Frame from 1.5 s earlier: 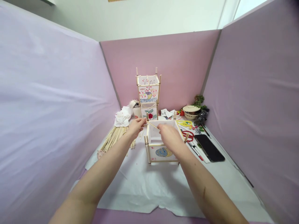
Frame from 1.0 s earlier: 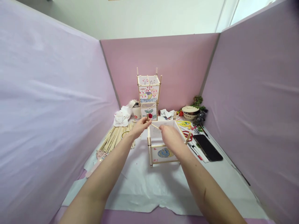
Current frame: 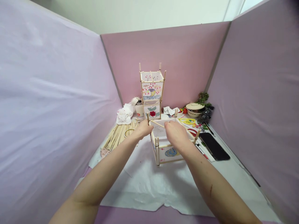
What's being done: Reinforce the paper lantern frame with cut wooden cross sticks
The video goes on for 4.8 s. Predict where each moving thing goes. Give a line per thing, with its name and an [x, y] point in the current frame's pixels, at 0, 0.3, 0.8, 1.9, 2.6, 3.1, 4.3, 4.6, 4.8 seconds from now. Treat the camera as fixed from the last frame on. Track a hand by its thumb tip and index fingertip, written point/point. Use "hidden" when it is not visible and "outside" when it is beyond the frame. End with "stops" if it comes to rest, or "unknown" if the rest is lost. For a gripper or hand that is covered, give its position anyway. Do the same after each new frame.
thin wooden cross stick: [162, 126] [160, 128] [159, 129] [156, 115] [158, 177] [159, 177] [157, 183] [156, 182] [159, 180]
right hand: [172, 128]/[168, 129] [170, 131]/[165, 132] [169, 133]/[164, 134] [164, 122]/[159, 120] [166, 181]/[161, 176] [163, 175]/[163, 186] [192, 201]/[191, 212] outside outside

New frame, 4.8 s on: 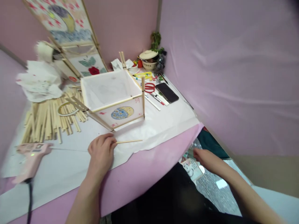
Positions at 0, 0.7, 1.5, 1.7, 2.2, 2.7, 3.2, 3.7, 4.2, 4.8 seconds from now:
square paper lantern frame with blue and yellow moon drawing: [114, 101] [114, 101] [111, 102] [112, 102] [114, 104] [112, 104] [111, 104] [111, 104] [111, 105] [97, 96]
thin wooden cross stick: [122, 142] [139, 154] [78, 43] [88, 64] [93, 81] [87, 84] [95, 87] [96, 87] [101, 90] [101, 85]
left hand: [115, 142]/[116, 143] [134, 154]/[137, 155] [84, 88]/[80, 74] [85, 91]/[84, 76] [84, 92]/[82, 76] unknown
right hand: [196, 155]/[197, 160] [164, 166]/[158, 161] [103, 73]/[107, 76] [111, 87]/[113, 87] [119, 94]/[122, 95] [120, 100]/[115, 97] [122, 94]/[125, 98] [121, 94]/[124, 100] [121, 95]/[123, 100] [142, 79]/[138, 80]

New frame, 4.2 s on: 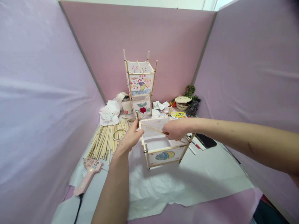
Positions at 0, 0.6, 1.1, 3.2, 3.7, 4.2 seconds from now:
thin wooden cross stick: [161, 132] [171, 135] [185, 141] hidden hidden [166, 137]
left hand: [144, 131]/[146, 117] [161, 123]/[166, 118] [185, 144]/[183, 147] [149, 131]/[143, 119] [146, 134]/[142, 121] [113, 141]/[112, 141]
right hand: [172, 137]/[171, 140] [197, 132]/[191, 129] [189, 145]/[187, 136] [149, 134]/[138, 131] [149, 131]/[141, 132] unknown

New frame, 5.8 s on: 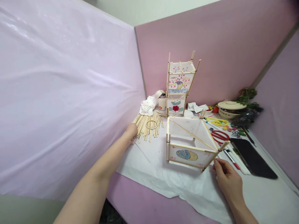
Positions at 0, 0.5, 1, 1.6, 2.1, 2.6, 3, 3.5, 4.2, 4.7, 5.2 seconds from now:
square paper lantern frame with blue and yellow moon drawing: [189, 142] [189, 142] [189, 142] [189, 142] [189, 142] [189, 142] [189, 142] [189, 143] [178, 143] stops
thin wooden cross stick: hidden hidden [133, 122] [127, 114] [133, 118] [161, 110] [173, 109] [183, 107] [169, 125] [172, 131] [174, 132]
right hand: [214, 162]/[213, 161] [213, 162]/[212, 162] [212, 162]/[211, 162] [220, 162]/[218, 161] [250, 160]/[246, 156] [258, 132]/[269, 106] [195, 110]/[194, 114] [191, 118]/[189, 122] [192, 130]/[188, 131] [187, 134]/[186, 135] [190, 134]/[188, 136]

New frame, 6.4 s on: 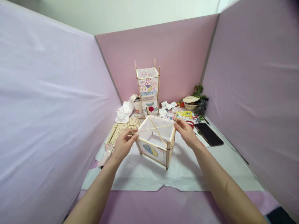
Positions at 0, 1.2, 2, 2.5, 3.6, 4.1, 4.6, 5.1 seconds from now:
left hand: [138, 134]/[138, 134] [132, 136]/[135, 137] [134, 140]/[137, 140] [135, 143]/[137, 143] [138, 141]/[134, 142] [140, 142]/[136, 144] stops

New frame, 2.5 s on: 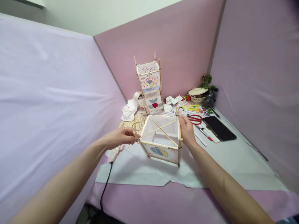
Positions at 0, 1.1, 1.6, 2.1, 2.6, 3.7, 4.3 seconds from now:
thin wooden cross stick: [159, 128] [160, 127] [161, 127] [160, 128] [160, 128] [157, 126] [207, 179]
left hand: [138, 140]/[140, 140] [141, 139]/[137, 139] [142, 140]/[139, 141] [141, 141]/[139, 142] [142, 141]/[139, 142] [134, 137]/[131, 141] [150, 195]/[154, 206]
right hand: [181, 117]/[175, 119] [181, 116]/[177, 119] [181, 116]/[177, 118] [181, 116]/[176, 118] [181, 116]/[176, 118] [180, 116]/[175, 118] [172, 213]/[160, 208]

